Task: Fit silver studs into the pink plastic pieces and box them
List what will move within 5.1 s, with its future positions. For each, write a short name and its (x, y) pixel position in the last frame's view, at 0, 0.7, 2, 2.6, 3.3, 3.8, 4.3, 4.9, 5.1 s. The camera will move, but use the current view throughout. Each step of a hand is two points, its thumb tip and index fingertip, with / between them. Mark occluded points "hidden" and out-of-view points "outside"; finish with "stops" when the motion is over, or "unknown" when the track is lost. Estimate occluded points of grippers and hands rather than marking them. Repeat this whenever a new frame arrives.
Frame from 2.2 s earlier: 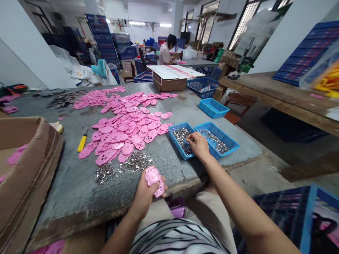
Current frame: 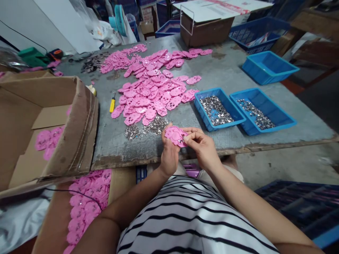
pink oval plastic piece: (176, 136) (176, 135) (177, 141) (178, 140) (176, 140) (180, 142) (180, 143) (177, 138) (179, 141)
left hand: (167, 134)/(170, 122) (169, 134)/(171, 122) (185, 143)/(176, 131) (185, 143)/(176, 131) (184, 143)/(178, 130) (194, 144)/(186, 139) (193, 146)/(186, 141) (187, 144)/(181, 139) (187, 147)/(181, 137)
right hand: (183, 137)/(187, 143) (182, 137)/(187, 141) (240, 118)/(237, 118) (242, 115)/(238, 115) (243, 108)/(246, 110) (188, 146)/(191, 150) (189, 147)/(188, 150) (187, 143)/(191, 148) (189, 142)/(191, 148)

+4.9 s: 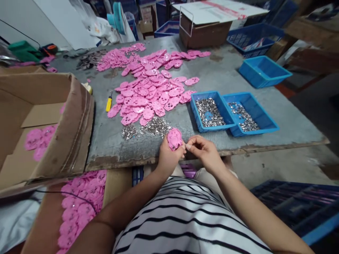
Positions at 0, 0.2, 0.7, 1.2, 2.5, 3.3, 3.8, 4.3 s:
pink oval plastic piece: (175, 139) (177, 143) (180, 147) (182, 147) (147, 148) hidden hidden hidden
left hand: (185, 146)/(178, 140) (184, 148)/(179, 138) (181, 147)/(184, 138) (181, 148)/(186, 142) (151, 159)/(149, 146) (74, 189)/(77, 190) (81, 185)/(82, 189) (83, 189)/(81, 188)
right hand: (184, 145)/(188, 149) (186, 144)/(188, 150) (185, 147)/(188, 152) (186, 149)/(188, 153) (179, 141)/(181, 143) (177, 143)/(180, 144) (176, 144)/(178, 144) (168, 105)/(165, 106)

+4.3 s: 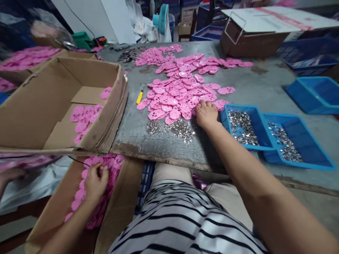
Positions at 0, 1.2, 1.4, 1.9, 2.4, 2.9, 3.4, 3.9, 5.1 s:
pink oval plastic piece: hidden (178, 152) (178, 153) (179, 146) (179, 146) (185, 145) (183, 142) (188, 147) (189, 147)
left hand: (106, 167)/(104, 165) (173, 143)/(173, 140) (182, 147)/(179, 143) (185, 148)/(182, 143) (188, 149)/(182, 146) (197, 152)/(189, 146) (193, 147)/(187, 144) (195, 156)/(189, 135) (198, 160)/(191, 138)
right hand: (199, 110)/(194, 110) (198, 138)/(197, 136) (200, 136)/(197, 138) (204, 140)/(200, 142) (197, 139)/(197, 140) (194, 149)/(196, 152) (192, 148)/(196, 153) (195, 148)/(197, 153) (195, 149)/(199, 154)

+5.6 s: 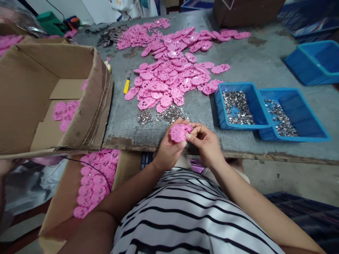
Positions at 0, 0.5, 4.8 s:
right hand: (186, 134)/(192, 137) (234, 103)/(236, 98) (244, 118)/(233, 117)

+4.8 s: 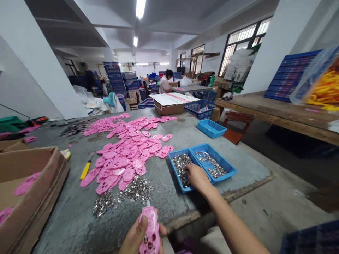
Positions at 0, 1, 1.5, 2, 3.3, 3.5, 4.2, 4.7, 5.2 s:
pink oval plastic piece: hidden (152, 209) (147, 210) (150, 210) (153, 212) (153, 212) (150, 210) (146, 208) (145, 206)
right hand: (189, 171)/(184, 172) (168, 210)/(164, 208) (157, 202)/(163, 210) (155, 210)/(158, 219) (185, 171)/(184, 171) (185, 169)/(184, 170) (162, 208)/(161, 209) (157, 207)/(163, 214) (152, 205)/(157, 212)

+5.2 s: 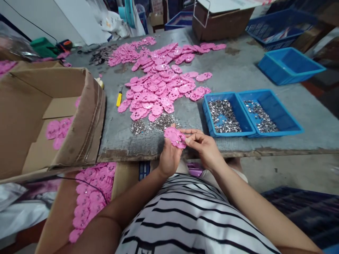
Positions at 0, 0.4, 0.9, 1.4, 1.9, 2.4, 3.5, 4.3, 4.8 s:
pink oval plastic piece: (175, 138) (176, 138) (176, 138) (177, 138) (179, 140) (179, 140) (184, 144) stops
left hand: (166, 132)/(174, 122) (167, 132)/(173, 122) (166, 134)/(175, 122) (168, 134)/(174, 122) (167, 131)/(182, 126) (190, 147)/(183, 132) (194, 149)/(188, 139) (195, 148)/(188, 137) (199, 146)/(189, 143)
right hand: (183, 139)/(186, 145) (182, 139)/(185, 145) (182, 139)/(185, 144) (183, 139)/(186, 144) (209, 122)/(212, 122) (254, 121)/(254, 122) (258, 118)/(253, 120) (211, 134)/(212, 134) (193, 147)/(193, 148)

